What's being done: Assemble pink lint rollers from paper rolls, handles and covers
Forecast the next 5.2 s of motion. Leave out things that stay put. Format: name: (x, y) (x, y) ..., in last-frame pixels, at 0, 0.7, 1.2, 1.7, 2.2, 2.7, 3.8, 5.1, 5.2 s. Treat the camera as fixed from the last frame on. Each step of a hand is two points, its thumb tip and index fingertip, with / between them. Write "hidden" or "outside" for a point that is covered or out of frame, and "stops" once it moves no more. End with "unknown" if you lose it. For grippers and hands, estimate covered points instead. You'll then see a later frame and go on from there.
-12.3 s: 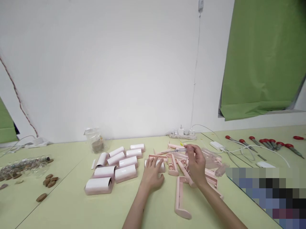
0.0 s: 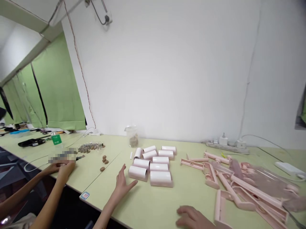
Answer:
white paper roll: (138, 171) (142, 173) (199, 174) (205, 174) (210, 174) (190, 176) (187, 174) (200, 180) (193, 185)
translucent pink roller cover: (137, 177) (143, 180) (197, 173) (194, 166) (189, 172) hidden hidden hidden hidden
round pink end cap: hidden hidden hidden hidden hidden hidden (205, 180) (199, 190) (191, 195)
left hand: (134, 180)/(125, 166) (140, 175)/(132, 167) (199, 159)/(192, 163) (192, 150)/(186, 155) (191, 178)/(181, 164) (186, 166)/(186, 164) (184, 168)/(176, 161) (185, 166)/(187, 161) (188, 166)/(191, 165)

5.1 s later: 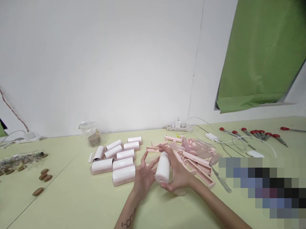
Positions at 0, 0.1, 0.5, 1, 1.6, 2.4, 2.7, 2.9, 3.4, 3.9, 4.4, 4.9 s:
white paper roll: (163, 168) (157, 175) (151, 168) (145, 166) (157, 173) (159, 186) (157, 193) (157, 194) (159, 196) (159, 173) (174, 156) (167, 181)
translucent pink roller cover: hidden hidden (150, 162) (150, 162) (150, 162) (150, 162) (150, 162) (150, 162) (150, 162) (150, 162) (160, 164) (169, 184)
pink roller frame: (178, 188) (178, 186) (177, 179) (171, 170) (166, 182) (166, 198) (165, 203) (165, 204) (166, 207) (166, 176) (182, 156) (163, 173)
round pink end cap: (162, 180) (155, 188) (151, 181) (148, 176) (155, 189) hidden hidden hidden hidden hidden hidden hidden
left hand: (149, 160)/(151, 152) (152, 158)/(156, 155) (152, 158)/(149, 153) (144, 156)/(141, 154) (160, 166)/(160, 157) (166, 204)/(168, 174) (164, 215)/(173, 190) (165, 213)/(171, 190) (163, 218)/(172, 192) (166, 175)/(161, 161) (159, 175)/(152, 157) (166, 190)/(160, 171)
right hand: (162, 186)/(160, 147) (161, 193)/(154, 151) (182, 195)/(183, 189) (169, 150)/(168, 153) (164, 157)/(163, 159) (176, 181)/(172, 179) (175, 188)/(173, 191) (175, 188)/(174, 190) (173, 190)/(174, 191) (165, 168)/(156, 163) (178, 150)/(173, 147) (162, 176)/(159, 169)

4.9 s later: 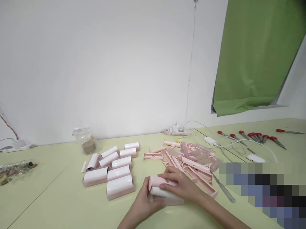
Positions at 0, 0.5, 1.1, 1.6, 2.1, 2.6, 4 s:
white paper roll: (166, 193) (169, 196) (168, 199) (165, 193) (166, 193) (166, 194) (161, 204)
translucent pink roller cover: (168, 200) (169, 205) (167, 208) (164, 203) (164, 201) (163, 201) outside
pink roller frame: (163, 183) (165, 185) (165, 189) (164, 183) (164, 184) (162, 186) (161, 194)
translucent pink handle: hidden hidden hidden (189, 150) (168, 165) (164, 172) (157, 175)
left hand: (166, 204)/(159, 181) (166, 207)/(162, 184) (164, 202)/(160, 178) (162, 198)/(151, 171) (162, 197)/(154, 175) (163, 200)/(155, 176) (171, 169)/(164, 160)
right hand: (162, 187)/(157, 179) (163, 191)/(160, 182) (163, 175)/(160, 172) (187, 148)/(187, 147) (167, 162)/(166, 161) (161, 175)/(166, 174) (167, 145)/(169, 146)

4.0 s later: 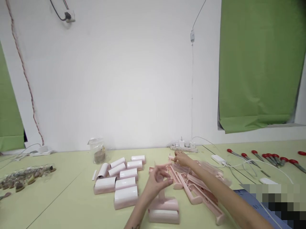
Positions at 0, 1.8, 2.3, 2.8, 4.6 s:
pink handle loop plug: (172, 158) (160, 170) (161, 171) (161, 172) (163, 179)
left hand: (173, 181)/(167, 172) (170, 189)/(165, 191) (155, 168)/(162, 188) (158, 169)/(163, 187) unknown
right hand: (172, 160)/(174, 161) (152, 173)/(157, 175) (151, 173)/(146, 184) (154, 175)/(150, 183) (156, 183)/(152, 185)

